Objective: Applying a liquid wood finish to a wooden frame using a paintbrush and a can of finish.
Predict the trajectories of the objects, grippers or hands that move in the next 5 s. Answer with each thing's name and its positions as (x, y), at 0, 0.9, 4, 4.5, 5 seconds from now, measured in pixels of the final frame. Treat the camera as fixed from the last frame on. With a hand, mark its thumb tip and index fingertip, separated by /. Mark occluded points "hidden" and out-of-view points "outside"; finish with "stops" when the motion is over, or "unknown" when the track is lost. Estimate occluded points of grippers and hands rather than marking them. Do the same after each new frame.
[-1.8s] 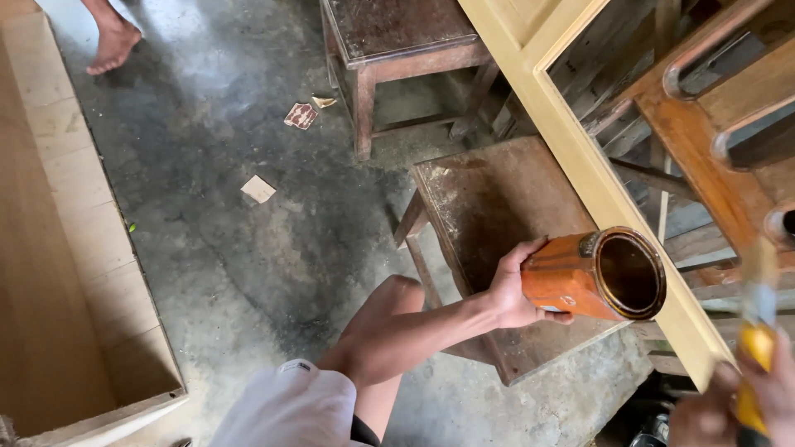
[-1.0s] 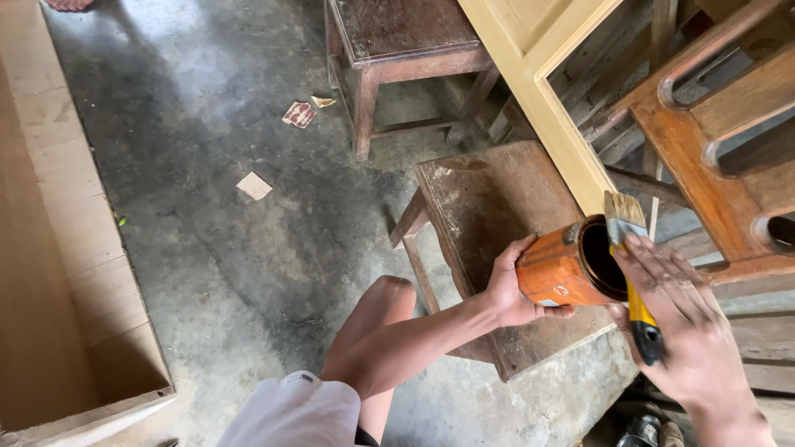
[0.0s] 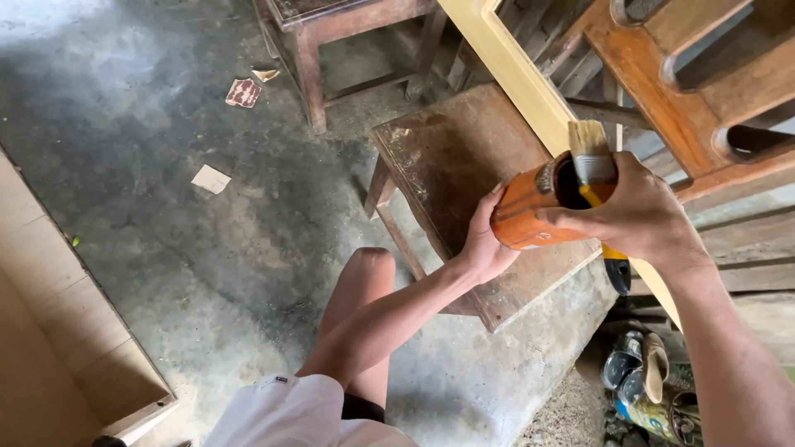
orange can of wood finish: (544, 205) (531, 180) stops
yellow-handled paintbrush: (599, 201) (592, 141) stops
left hand: (502, 186)/(530, 187) outside unknown
right hand: (544, 218)/(591, 170) (583, 108)/(653, 69) unknown

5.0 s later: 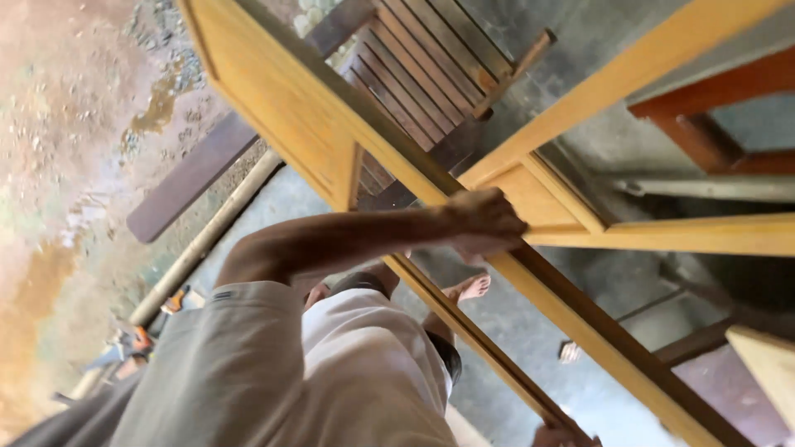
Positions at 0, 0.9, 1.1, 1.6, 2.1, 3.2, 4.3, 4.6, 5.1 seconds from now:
varnished wooden door frame with panel: (429, 236) (409, 172) (405, 165) (395, 157) (396, 163) hidden hidden hidden hidden
left hand: (477, 251)/(499, 241) (443, 178)/(456, 152) (434, 169)/(450, 152) (421, 153)/(457, 129) (418, 181)/(434, 157) (575, 431)/(573, 411) outside outside outside
right hand: (572, 441)/(581, 436) (504, 349)/(487, 358) (496, 337)/(478, 354) (483, 313)/(472, 330) (467, 321)/(457, 339) outside outside outside outside

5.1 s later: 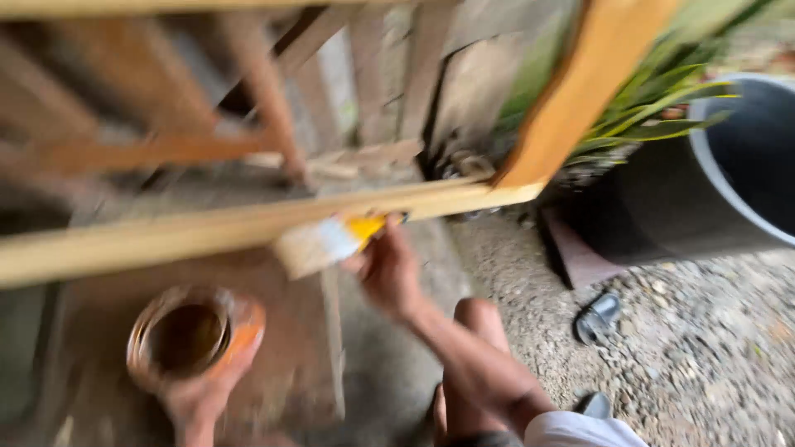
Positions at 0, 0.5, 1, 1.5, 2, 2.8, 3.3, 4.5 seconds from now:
orange can of wood finish: (195, 338) (191, 402) (179, 432) (174, 439) (206, 416) (213, 397) (210, 408) (230, 356)
yellow-handled paintbrush: (345, 237) (291, 329) (203, 379) (198, 388) (273, 305) (759, 118) (382, 110) (283, 131)
left hand: (171, 385)/(197, 309) (262, 365)/(173, 339) (254, 363)/(176, 351) (253, 367)/(174, 356) (260, 363)/(175, 332) (259, 366)/(203, 327) (260, 373)/(202, 333) (257, 353)/(214, 324)
right hand: (389, 214)/(354, 211) (299, 333)/(299, 303) (213, 381)/(189, 381) (213, 390)/(187, 385) (297, 278)/(300, 295) (762, 117)/(761, 106) (375, 146)/(382, 152) (294, 159)/(282, 167)

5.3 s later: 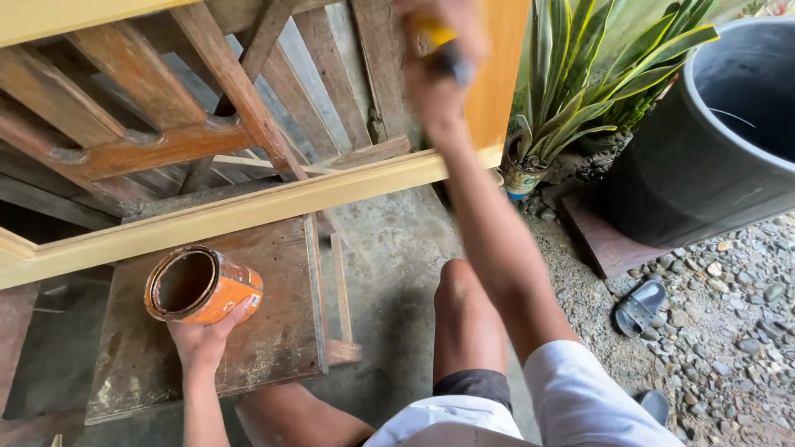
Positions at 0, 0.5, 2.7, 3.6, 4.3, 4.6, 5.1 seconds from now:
orange can of wood finish: (202, 287) (202, 287) (185, 282) (198, 286) (204, 286) (205, 287) (215, 285)
yellow-handled paintbrush: (435, 40) (459, 58) hidden (300, 55) outside (249, 81) (170, 259)
left hand: (244, 304)/(199, 274) (246, 303)/(198, 274) (220, 306)/(172, 276) (237, 307)/(184, 277) (247, 305)/(211, 280) (247, 303)/(209, 272) (247, 307)/(183, 275)
right hand: (409, 11)/(403, 19) (432, 27)/(423, 36) outside (303, 69)/(288, 65) outside (237, 78)/(207, 73) (164, 262)/(178, 247)

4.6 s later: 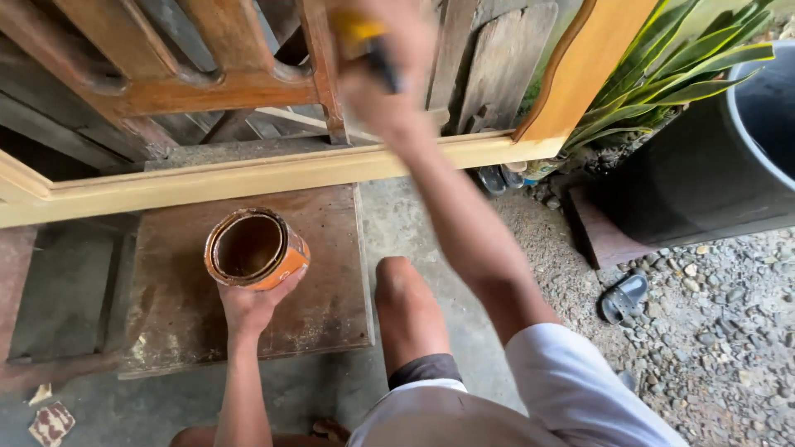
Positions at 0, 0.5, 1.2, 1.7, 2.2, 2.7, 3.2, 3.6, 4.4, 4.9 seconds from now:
orange can of wood finish: (256, 251) (264, 249) (273, 262) (258, 252) stops
yellow-handled paintbrush: (365, 37) (267, 228) (255, 248) (320, 219) (420, 188) (540, 196) (517, 188) (479, 199) (572, 192) (473, 201)
left hand: (300, 272)/(259, 235) (298, 275)/(229, 235) (297, 269)/(233, 238) (303, 267)/(230, 235) (295, 272)/(247, 240) (293, 270)/(248, 238) (296, 267)/(251, 238) (296, 267)/(251, 236) (298, 267)/(254, 233) (299, 268)/(257, 236)
right hand: (347, 30)/(329, 21) (269, 233)/(270, 215) (248, 258)/(243, 246) (350, 206)/(346, 216) (432, 200)/(435, 195) (531, 207)/(533, 205) (513, 198)/(511, 196) (469, 203)/(471, 203) (564, 190)/(568, 186) (468, 208)/(470, 210)

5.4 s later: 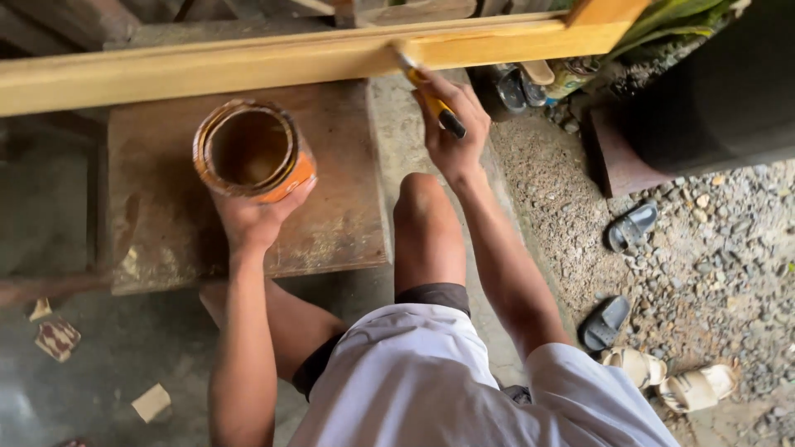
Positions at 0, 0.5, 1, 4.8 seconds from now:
yellow-handled paintbrush: (425, 87) (552, 25) (580, 33) hidden
left hand: (309, 178)/(253, 141) (306, 180)/(228, 141) (309, 178)/(247, 137) (312, 175)/(233, 127)
right hand: (419, 91)/(426, 72) (528, 30)/(532, 19) (569, 38)/(576, 25) unknown

